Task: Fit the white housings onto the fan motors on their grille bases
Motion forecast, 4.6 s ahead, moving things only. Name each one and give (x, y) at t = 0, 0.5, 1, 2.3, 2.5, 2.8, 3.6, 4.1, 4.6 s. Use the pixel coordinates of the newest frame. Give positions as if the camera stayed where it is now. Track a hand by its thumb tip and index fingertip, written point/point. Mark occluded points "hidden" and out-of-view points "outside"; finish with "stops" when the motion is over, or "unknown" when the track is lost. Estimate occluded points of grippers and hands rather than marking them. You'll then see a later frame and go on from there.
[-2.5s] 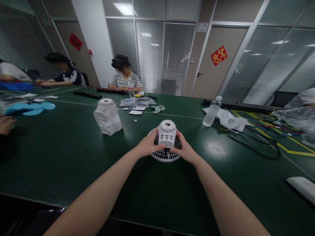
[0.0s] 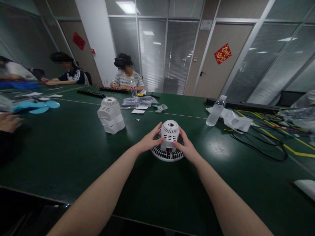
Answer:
left hand: (165, 138)/(161, 122) (167, 139)/(163, 125) (169, 141)/(163, 126) (168, 147)/(164, 127) (168, 146)/(164, 127) (168, 146)/(163, 127) (169, 146)/(164, 127) (161, 135)/(162, 128) (157, 136)/(160, 134)
right hand: (173, 142)/(178, 126) (175, 142)/(178, 126) (176, 142)/(179, 126) (175, 144)/(180, 127) (175, 144)/(179, 127) (175, 144)/(179, 128) (175, 144)/(179, 127) (180, 140)/(180, 128) (189, 136)/(185, 136)

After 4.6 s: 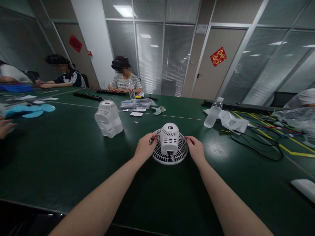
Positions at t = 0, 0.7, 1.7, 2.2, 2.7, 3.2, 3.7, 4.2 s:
fan motor on round white grille: (169, 154) (170, 154) (173, 153) (173, 151) (173, 152) (173, 151) (177, 156) (177, 157)
left hand: (155, 139)/(158, 137) (158, 143)/(159, 133) (172, 152)/(159, 134) (170, 150)/(157, 132) (169, 147)/(156, 130) (167, 146)/(158, 132) (169, 150)/(161, 134) (169, 151)/(161, 134)

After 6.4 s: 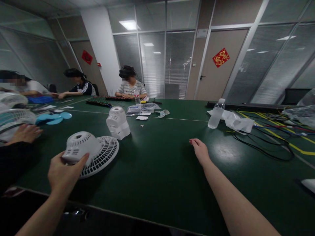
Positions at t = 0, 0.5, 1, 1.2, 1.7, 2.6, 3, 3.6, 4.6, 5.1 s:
white vented motor housing: hidden (74, 144) (85, 105) (107, 100) (121, 104) (140, 110) (167, 109) (179, 109) stops
stack of white housings: (118, 123) (118, 123) (118, 123) (118, 123) (118, 123) (143, 125) (167, 125) (178, 124) stops

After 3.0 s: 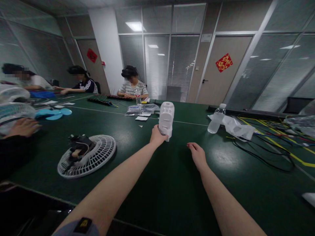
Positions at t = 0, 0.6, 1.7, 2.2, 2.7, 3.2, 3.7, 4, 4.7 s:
white vented motor housing: (167, 111) (180, 111) stops
fan motor on round white grille: (86, 155) (86, 155) (90, 153) (92, 152) (149, 158) (174, 160) stops
stack of white housings: (166, 127) (177, 127) stops
left hand: (168, 136)/(159, 125) (174, 138)/(171, 126) (84, 161)/(74, 152) (88, 156)/(74, 149) (142, 162)/(135, 147) (172, 166)/(165, 149) (173, 179)/(170, 153) (172, 178)/(172, 154) (184, 118)/(175, 108)

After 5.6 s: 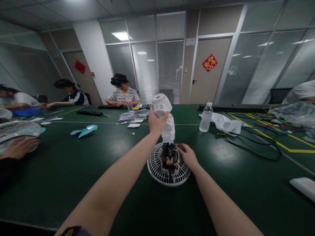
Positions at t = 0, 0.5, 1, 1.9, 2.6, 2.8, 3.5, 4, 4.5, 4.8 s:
white vented motor housing: (161, 106) (166, 143) (166, 150) (168, 150) (170, 150) (171, 150) (170, 151) stops
fan motor on round white grille: (169, 163) (172, 170) (169, 172) (161, 175) stops
left hand: (167, 113)/(152, 105) (169, 158)/(153, 137) (167, 166)/(159, 135) (164, 168)/(160, 137) unknown
right hand: (178, 148)/(176, 146) (178, 148)/(176, 145) (182, 144)/(180, 141) (169, 161)/(173, 133) (173, 164)/(176, 133) (172, 164)/(176, 132) (173, 165)/(174, 135) (175, 167)/(174, 136) stops

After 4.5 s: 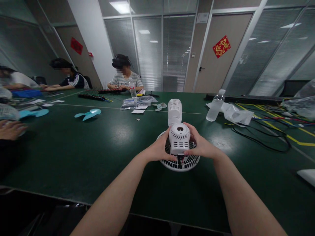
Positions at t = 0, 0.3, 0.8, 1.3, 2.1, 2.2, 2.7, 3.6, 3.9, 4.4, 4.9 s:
white vented motor housing: (180, 138) (180, 138) (180, 139) (178, 139) (175, 134) (175, 134) (175, 134) (176, 135) stops
left hand: (177, 160)/(174, 124) (177, 160)/(174, 126) (178, 159)/(175, 127) (177, 161)/(172, 124) (172, 152)/(168, 124) (172, 151)/(168, 124) (172, 151)/(169, 126) (172, 151)/(170, 126) (171, 144)/(169, 123) stops
right hand: (184, 154)/(183, 123) (184, 154)/(183, 123) (185, 155)/(184, 122) (183, 154)/(183, 122) (178, 149)/(183, 122) (178, 149)/(181, 123) (179, 149)/(181, 125) (178, 148)/(183, 122) (179, 147)/(182, 122) stops

